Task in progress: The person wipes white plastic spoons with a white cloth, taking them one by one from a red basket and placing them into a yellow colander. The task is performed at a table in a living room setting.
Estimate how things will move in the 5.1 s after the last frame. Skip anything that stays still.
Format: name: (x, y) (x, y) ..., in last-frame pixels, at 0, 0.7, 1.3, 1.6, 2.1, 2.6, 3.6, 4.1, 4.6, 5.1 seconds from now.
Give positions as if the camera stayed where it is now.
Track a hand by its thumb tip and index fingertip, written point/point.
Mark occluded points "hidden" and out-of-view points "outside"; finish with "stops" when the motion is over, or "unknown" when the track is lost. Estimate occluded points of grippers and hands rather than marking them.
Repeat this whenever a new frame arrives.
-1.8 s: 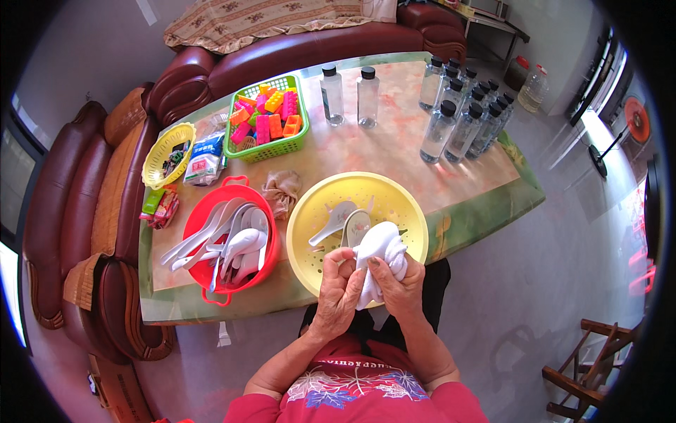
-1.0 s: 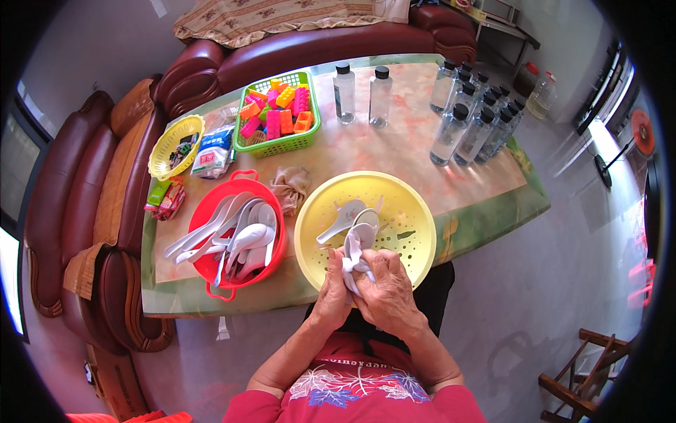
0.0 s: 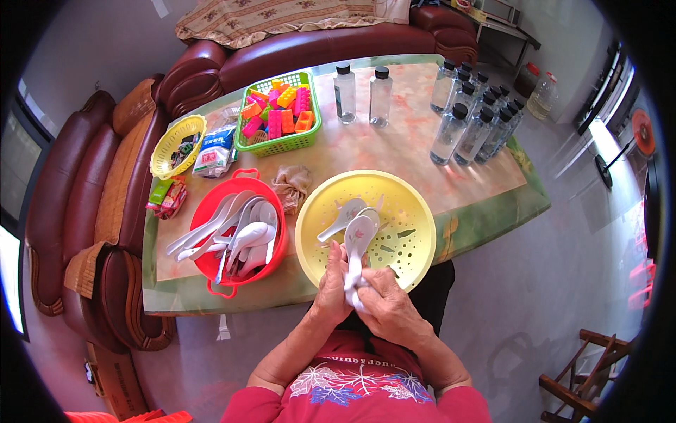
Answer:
white cloth: (357, 291) (398, 217) (401, 217) (374, 225) (367, 251) (351, 273) (402, 258) (412, 253) (418, 252) (397, 207)
white plastic spoon: (357, 245) (372, 255) (365, 249) (361, 245) (346, 228) (338, 228) (251, 238) stops
white plastic spoon: (370, 217) (370, 217) (370, 217) (370, 217) (370, 217) (370, 217) (370, 217) (383, 229) (396, 228) (401, 234)
left hand: (328, 243)/(361, 239) (349, 252)/(375, 267) (363, 258)/(372, 261) (363, 256)/(370, 247) (343, 242)/(354, 229) (338, 235)/(347, 221) (256, 252)/(243, 230) (365, 264)/(343, 261) (352, 252)/(348, 243) (368, 255)/(374, 254)
right hand: (358, 304)/(355, 287) (393, 234)/(400, 212) (395, 235)/(401, 218) (367, 243)/(369, 223) (356, 267)/(361, 250) (348, 295)/(347, 277) (400, 273)/(399, 260) (410, 267)/(410, 253) (415, 265)/(416, 249) (389, 233)/(400, 214)

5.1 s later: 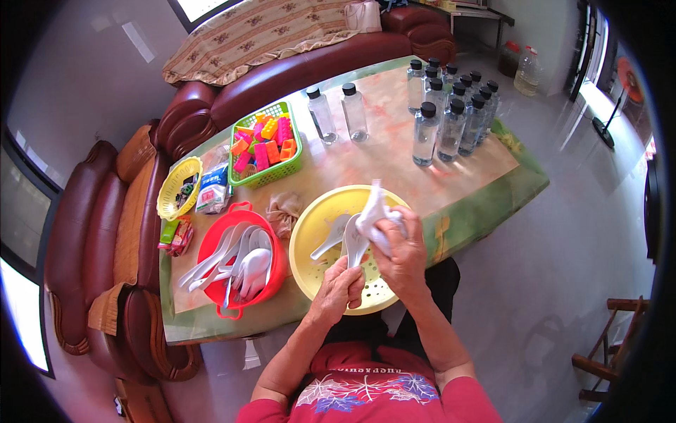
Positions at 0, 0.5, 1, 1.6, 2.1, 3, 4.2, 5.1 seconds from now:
white cloth: (377, 217) (353, 248) (361, 249) (376, 217) (361, 267) (365, 238) (374, 234) (349, 233)
white plastic spoon: (355, 243) (344, 272) (348, 243) (345, 253) (349, 243) (353, 278) (347, 255) (348, 271)
left hand: (358, 266)/(365, 264) (360, 281)/(365, 280) (357, 276)/(365, 271) (359, 280)/(365, 272) (329, 263)/(360, 278) (358, 278)/(368, 296) (341, 275)/(353, 271) (344, 270)/(354, 259)
right hand: (374, 243)/(380, 223) (357, 266)/(351, 255) (359, 263)/(358, 245) (363, 237)/(368, 220) (358, 284)/(355, 272) (363, 263)/(362, 235) (376, 221)/(362, 215) (352, 251)/(350, 222)

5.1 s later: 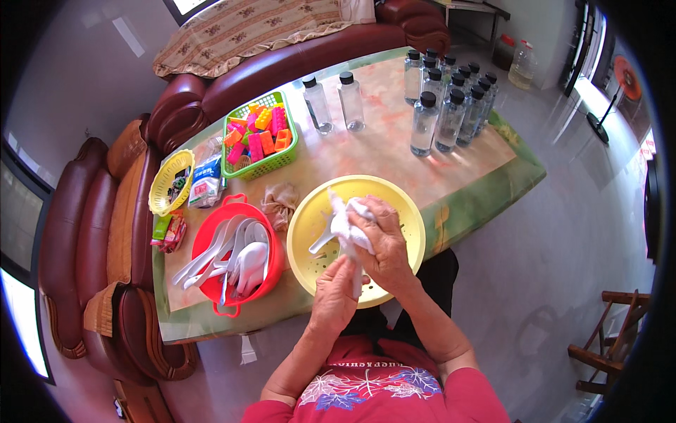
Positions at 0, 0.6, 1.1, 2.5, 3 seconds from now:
white cloth: (350, 224) (350, 294) (365, 230) (336, 251) (320, 252)
white plastic spoon: (356, 264) (325, 239) (353, 262) (345, 274) (344, 240)
left hand: (344, 263)/(354, 251) (316, 255)/(324, 242) (359, 278)/(349, 254) (330, 256)/(346, 242) (323, 259)/(344, 245)
right hand: (353, 243)/(351, 213) (359, 305)/(348, 290) (364, 244)/(364, 222) (351, 259)/(347, 241) (340, 271)/(332, 252)

